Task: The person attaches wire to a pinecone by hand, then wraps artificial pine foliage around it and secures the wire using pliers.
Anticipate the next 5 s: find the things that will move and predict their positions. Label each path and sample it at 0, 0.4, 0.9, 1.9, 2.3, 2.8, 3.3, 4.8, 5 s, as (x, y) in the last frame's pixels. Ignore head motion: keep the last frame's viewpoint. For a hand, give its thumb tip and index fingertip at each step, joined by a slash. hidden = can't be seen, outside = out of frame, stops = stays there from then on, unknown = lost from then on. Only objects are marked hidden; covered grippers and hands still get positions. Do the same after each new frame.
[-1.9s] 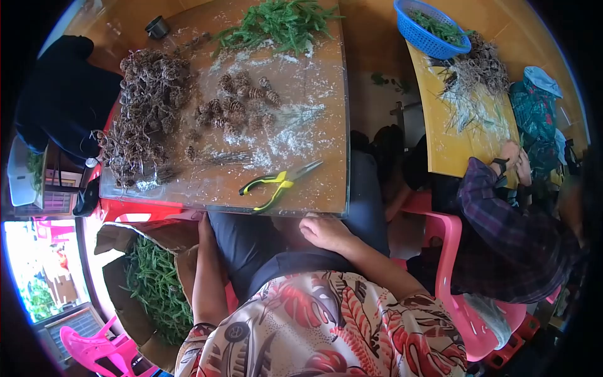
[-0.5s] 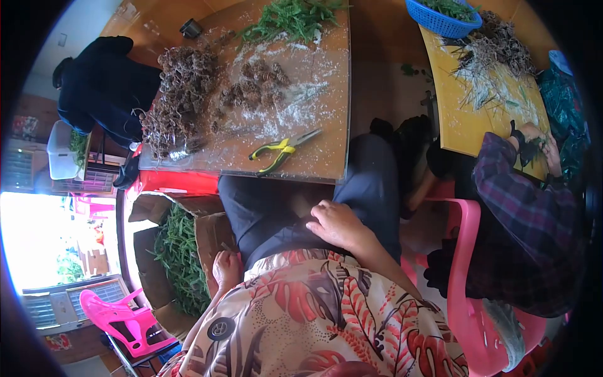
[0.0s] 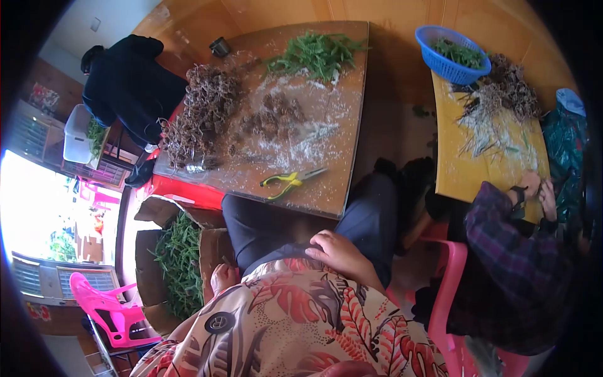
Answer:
right hand: (308, 253)/(314, 244) (319, 249)/(322, 238) (334, 242)/(336, 232) (329, 244)/(329, 239) (333, 238)/(335, 228) (372, 200)/(364, 206) unknown

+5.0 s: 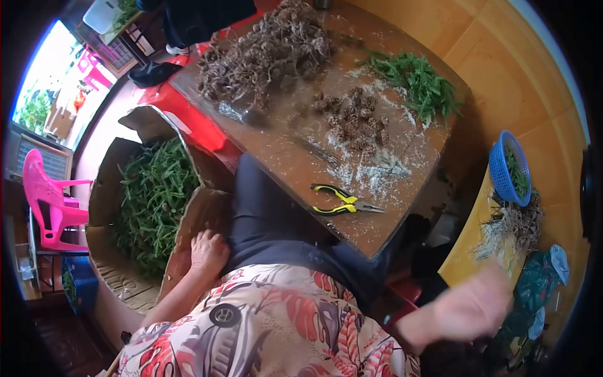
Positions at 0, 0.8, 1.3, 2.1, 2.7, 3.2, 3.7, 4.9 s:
small frosted pinecone: (369, 150) (369, 150) (369, 150) (369, 150) (372, 153) (366, 172) (320, 200) (311, 207)
thin brown wire: hidden hidden hidden (295, 156) (298, 183) (296, 183) (295, 204) (299, 208)
left hand: (224, 247)/(223, 242) (287, 172)/(288, 164) (291, 148)/(291, 142) (292, 164)/(291, 155) (293, 189)/(294, 181) (286, 191)/(288, 183) (287, 204)/(288, 196) (291, 212)/(290, 205)
right hand: (504, 302)/(496, 296) (344, 231)/(348, 235) (347, 230)/(351, 234) (387, 142)/(392, 130) (374, 159)/(371, 148) (360, 172)/(362, 159) (321, 196)/(318, 186) (303, 216)/(310, 197)

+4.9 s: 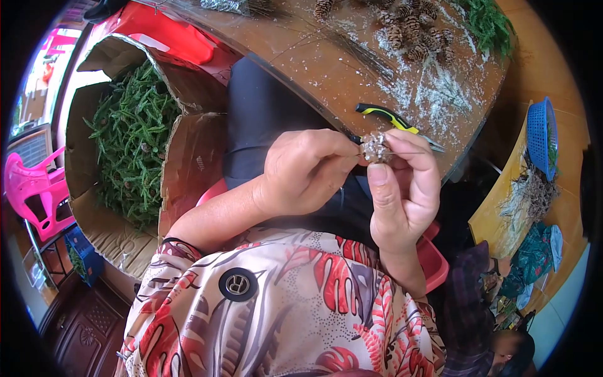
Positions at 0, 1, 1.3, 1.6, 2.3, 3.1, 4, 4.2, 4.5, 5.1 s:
small frosted pinecone: (376, 149) (382, 156) (383, 158) (380, 163) (381, 151) (381, 156) (384, 154) (387, 156) (390, 160) (381, 161)
thin brown wire: (362, 154) (369, 164) (368, 161) (365, 156) (366, 156) (368, 164) (367, 160) (369, 158) (371, 165) (369, 166)
left hand: (345, 157)/(347, 148) (357, 166)/(357, 153) (360, 167)/(357, 155) (355, 160)/(348, 150) (358, 165)/(358, 151) (349, 162)/(357, 157) (346, 157)/(361, 152) (344, 160)/(361, 154) (354, 168)/(363, 161) (354, 170)/(358, 165)
right hand: (376, 172)/(391, 140) (402, 160)/(393, 140) (408, 148)/(392, 141) (405, 145)/(388, 142) (384, 169)/(387, 128) (372, 175)/(394, 137) (384, 172)/(405, 149) (384, 176)/(406, 158) (382, 179)/(406, 166) (373, 179)/(391, 148)

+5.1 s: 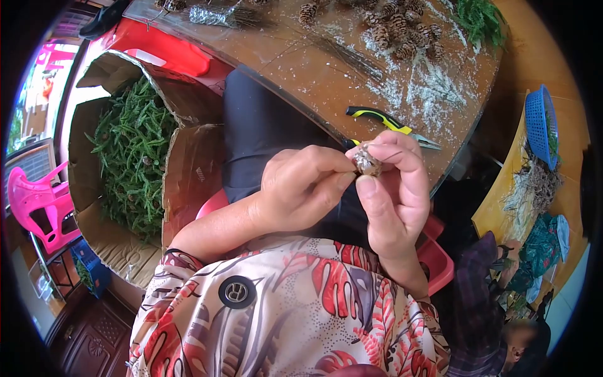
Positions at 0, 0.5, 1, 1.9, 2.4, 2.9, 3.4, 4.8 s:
small frosted pinecone: (367, 162) (372, 166) (369, 173) (373, 171) (370, 179) (364, 190) (356, 189) (351, 193)
thin brown wire: (357, 169) (364, 173) (377, 151) (380, 149) (377, 159) (370, 166) (360, 167) (339, 170)
left hand: (343, 174)/(346, 168) (354, 185)/(352, 173) (344, 173)/(348, 166) (349, 189)/(353, 181) (341, 181)/(348, 170) (339, 184)/(343, 171) (339, 179)/(344, 167) (345, 185)/(340, 175)
right hand: (360, 181)/(376, 149) (398, 161)/(386, 155) (387, 148)/(373, 153) (395, 148)/(381, 154) (390, 158)/(377, 161) (382, 163)/(370, 168) (368, 174)/(359, 175) (370, 180)/(340, 177)

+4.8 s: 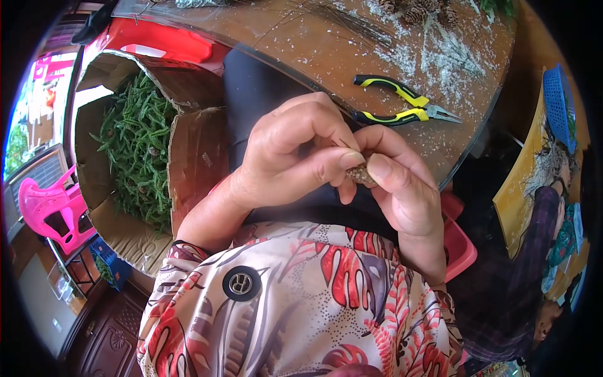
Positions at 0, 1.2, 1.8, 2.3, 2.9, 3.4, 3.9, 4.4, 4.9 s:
small frosted pinecone: (361, 172) (378, 178) (399, 181) (405, 177) (395, 178) (415, 157) (416, 177) (423, 173) (424, 172)
thin brown wire: (346, 146) (364, 148) (396, 151) hidden hidden (385, 142) (391, 155) (391, 159) (415, 147)
left hand: (353, 163)/(347, 151) (364, 161)/(363, 151) (371, 168)/(400, 156) (372, 173)/(383, 162) (382, 180)/(366, 166) (391, 145)/(381, 153) (392, 156)/(379, 185) (406, 162)/(389, 178) (404, 146)/(396, 176)
right hand: (382, 157)/(348, 154) (391, 165)/(373, 164) (405, 174)/(392, 166) (418, 171)/(402, 160) (408, 175)/(389, 166) (410, 161)/(419, 136) (401, 187)/(428, 163) (408, 188)/(410, 152) (408, 176)/(436, 161)

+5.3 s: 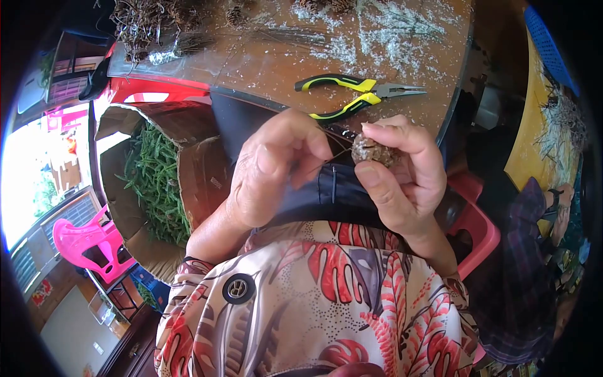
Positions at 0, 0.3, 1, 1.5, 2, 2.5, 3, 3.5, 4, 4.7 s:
small frosted pinecone: (372, 152) (371, 153) (381, 138) hidden hidden hidden (472, 157) (457, 189) (422, 193) (395, 191)
thin brown wire: (342, 152) (339, 155) (367, 128) hidden hidden hidden hidden hidden hidden hidden
green artificial pine sprig: hidden hidden outside outside hidden hidden outside (401, 113) (380, 113) (362, 131)
left hand: (267, 143)/(317, 156) (279, 159)/(313, 152) (362, 113)/(358, 112) unknown
right hand: (360, 170)/(369, 129) (363, 171)/(367, 129) (390, 139)/(396, 125) (414, 137)/(420, 133) (420, 142)/(428, 137) (420, 136)/(423, 133) (492, 140)/(477, 134) (484, 178)/(463, 174) (454, 182)/(432, 176) (415, 186)/(399, 173)

